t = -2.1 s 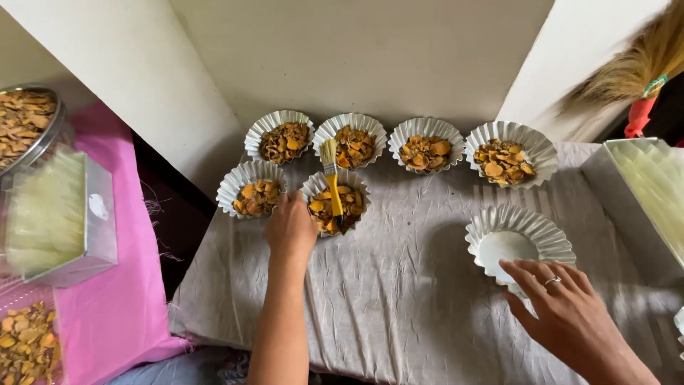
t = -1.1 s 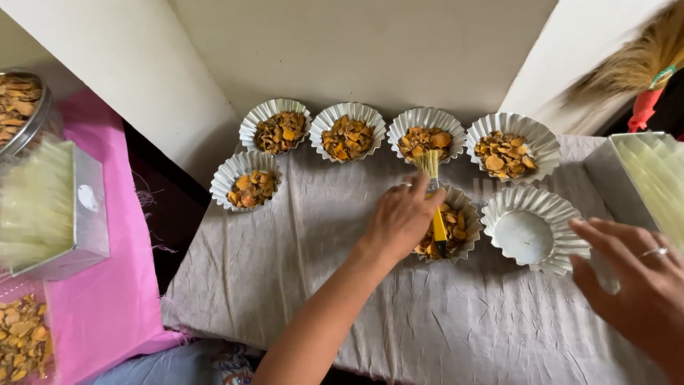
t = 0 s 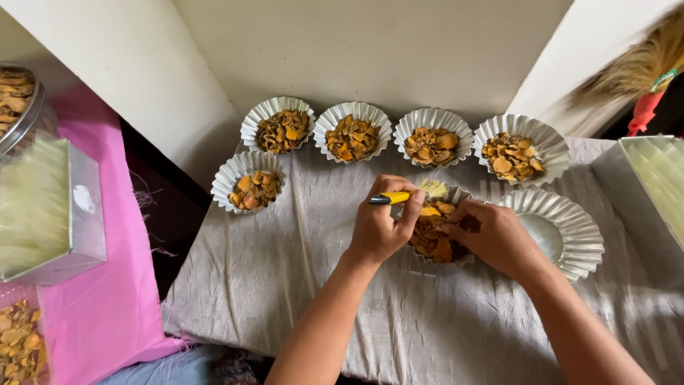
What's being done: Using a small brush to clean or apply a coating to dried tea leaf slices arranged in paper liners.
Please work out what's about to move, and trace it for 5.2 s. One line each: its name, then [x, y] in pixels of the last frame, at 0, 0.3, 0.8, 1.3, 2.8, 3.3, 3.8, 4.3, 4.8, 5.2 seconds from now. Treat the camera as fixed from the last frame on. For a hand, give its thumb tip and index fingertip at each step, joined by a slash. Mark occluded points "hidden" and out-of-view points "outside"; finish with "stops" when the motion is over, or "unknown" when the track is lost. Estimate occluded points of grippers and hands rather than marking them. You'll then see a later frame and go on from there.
yellow-handled brush: [404, 196] [400, 195] [405, 200] [387, 208] [412, 213] [384, 200] [380, 197] [390, 201] [389, 202] [401, 207]
round tan dried slice: hidden hidden [457, 214] [463, 203] hidden [539, 248] stops
orange-brown dried slice: hidden hidden hidden hidden [471, 207] [521, 205] [523, 246] stops
left hand: [423, 193]/[414, 191] [417, 193]/[411, 193] [432, 201]/[414, 196] [417, 202]/[413, 198] [441, 210]/[435, 207] [413, 196]/[409, 193] [406, 187]/[402, 185] [419, 195]/[414, 192] [417, 196]/[411, 191] [425, 202]/[421, 200]
right hand: [449, 232]/[454, 225] [448, 232]/[451, 208] [459, 217]/[455, 211] [473, 207]/[465, 204] [477, 203]/[478, 202] [537, 209]/[537, 203] [430, 235]/[431, 223] [452, 223]/[449, 217] [429, 240]/[430, 237] [470, 207]/[460, 206]

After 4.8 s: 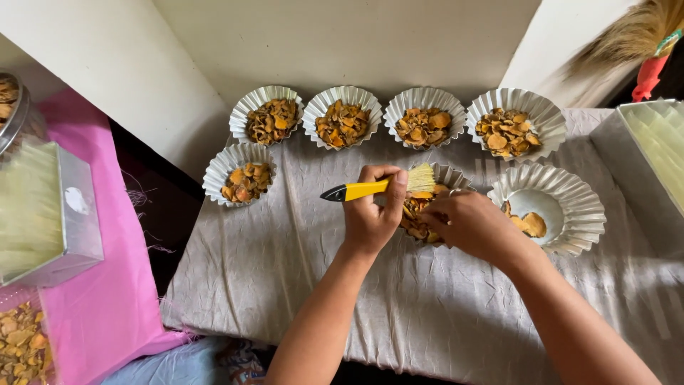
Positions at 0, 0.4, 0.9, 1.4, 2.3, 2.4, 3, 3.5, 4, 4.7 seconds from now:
yellow-handled brush: [377, 186] [391, 191] [372, 181] [364, 179] [374, 192] [366, 189] [376, 181] [371, 187] [379, 193] [380, 187]
bright orange dried slice: hidden [447, 185] [533, 231] stops
thin dried slice: hidden hidden hidden hidden [448, 186] [444, 188] [524, 211] hidden hidden hidden
small tan dried slice: hidden hidden hidden hidden hidden hidden hidden hidden [438, 194] [537, 212]
left hand: [404, 179]/[399, 174] [414, 184]/[411, 182] [396, 173]/[393, 169] [389, 167]/[384, 164] [403, 183]/[403, 177] [394, 179]/[394, 172] [399, 176]/[397, 171] [394, 175]/[389, 168] [405, 182]/[400, 176] [405, 180]/[401, 175]
right hand: [422, 222]/[424, 220] [461, 186]/[452, 186] [520, 214]/[526, 201] [417, 201]/[419, 189] [462, 194]/[457, 182] [461, 194]/[456, 188] [536, 216]/[538, 209] [435, 194]/[451, 192] [442, 189]/[442, 188] [550, 206]/[552, 218]

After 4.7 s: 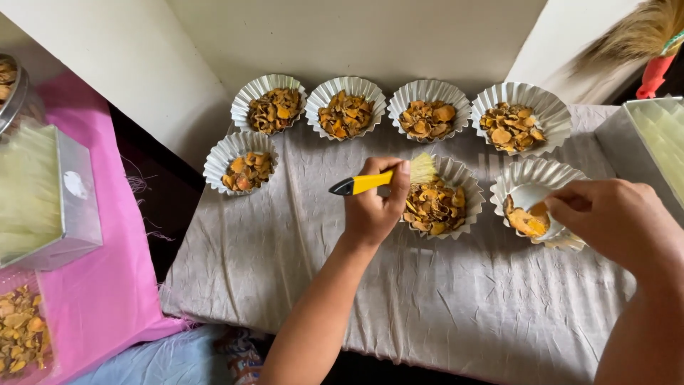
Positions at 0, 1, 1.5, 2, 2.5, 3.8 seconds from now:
yellow-handled brush: [383, 179] [407, 197] [389, 184] [387, 180] stops
orange-brown dried slice: hidden [450, 194] [480, 186] hidden hidden hidden
left hand: [408, 172]/[404, 167] [433, 188]/[427, 182] [412, 178]/[408, 176] [411, 174]/[406, 169] stops
right hand: [552, 202]/[554, 215] [454, 188]/[461, 192] [480, 195]/[500, 199] [475, 188]/[487, 200] [452, 189]/[452, 189] [437, 218]/[443, 218]

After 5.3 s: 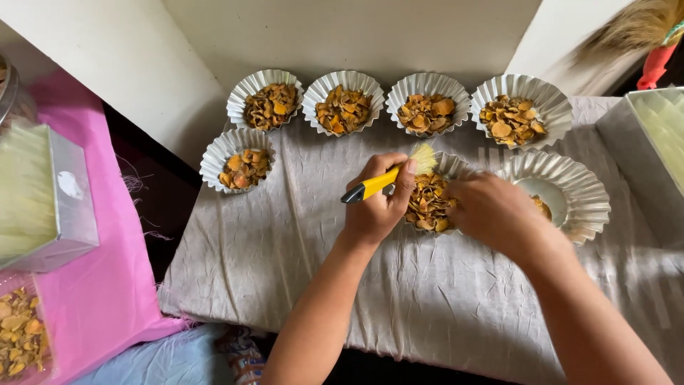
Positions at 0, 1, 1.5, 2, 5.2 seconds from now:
yellow-handled brush: [388, 178] [363, 169] [379, 167] [369, 161] [369, 174]
small yellow-orange dried slice: hidden [449, 173] [446, 185] [496, 166] hidden
left hand: [413, 166]/[405, 160] [387, 159]/[389, 156] [405, 159]/[405, 161] [393, 156]/[394, 157] [398, 163]/[394, 158]
right hand: [454, 214]/[449, 207] [463, 176]/[459, 175] [460, 183]/[455, 182] [510, 172]/[500, 172] unknown

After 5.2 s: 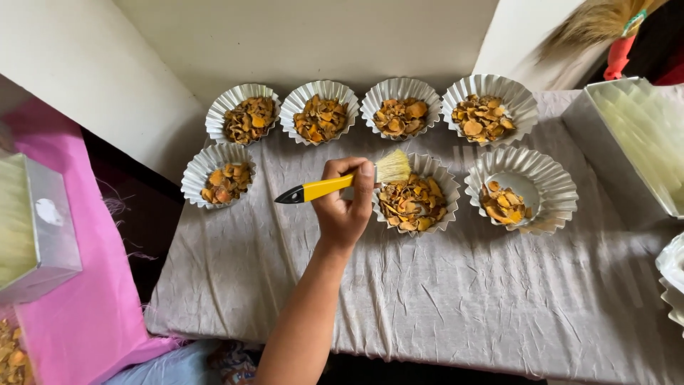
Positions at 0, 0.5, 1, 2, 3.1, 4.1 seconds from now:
yellow-handled brush: [342, 182] [339, 178] [347, 181] [354, 176] [359, 185] [358, 178]
left hand: [369, 169]/[366, 164] [362, 164]/[358, 161] [374, 172]/[375, 171] [379, 169]/[378, 169] [390, 174]/[387, 174] [381, 169]/[378, 168]

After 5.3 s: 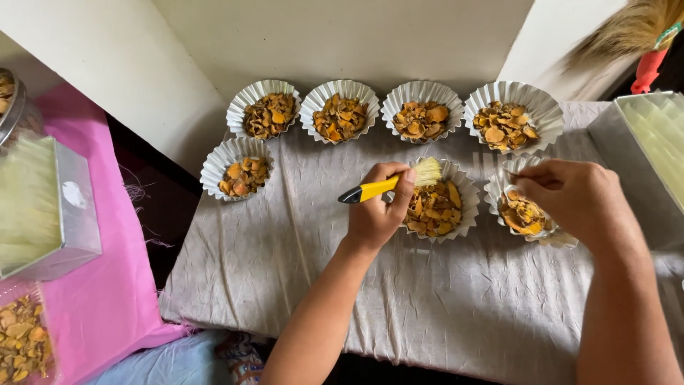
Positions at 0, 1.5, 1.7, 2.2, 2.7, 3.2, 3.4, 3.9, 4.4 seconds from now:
yellow-handled brush: [390, 183] [393, 188] [391, 183] [386, 182] [399, 192] [387, 192] [393, 193] [379, 189] [411, 207]
curled brown dried slice: hidden hidden hidden hidden [458, 187] [513, 189] [512, 190] [512, 190] hidden
left hand: [412, 179]/[409, 170] [418, 183]/[417, 177] [415, 179]/[414, 173] [411, 172]/[407, 169] [421, 184]/[419, 181] [412, 184]/[410, 176] [415, 185]/[411, 174] [403, 176]/[398, 168] [433, 196]/[430, 190]
right hand: [518, 189]/[515, 182] [499, 190]/[496, 186] [539, 204]/[548, 215] [436, 216]/[435, 220] [462, 184]/[456, 177] [530, 188]/[525, 180] [523, 193]/[524, 186] [431, 216]/[433, 205] [457, 199]/[458, 207]

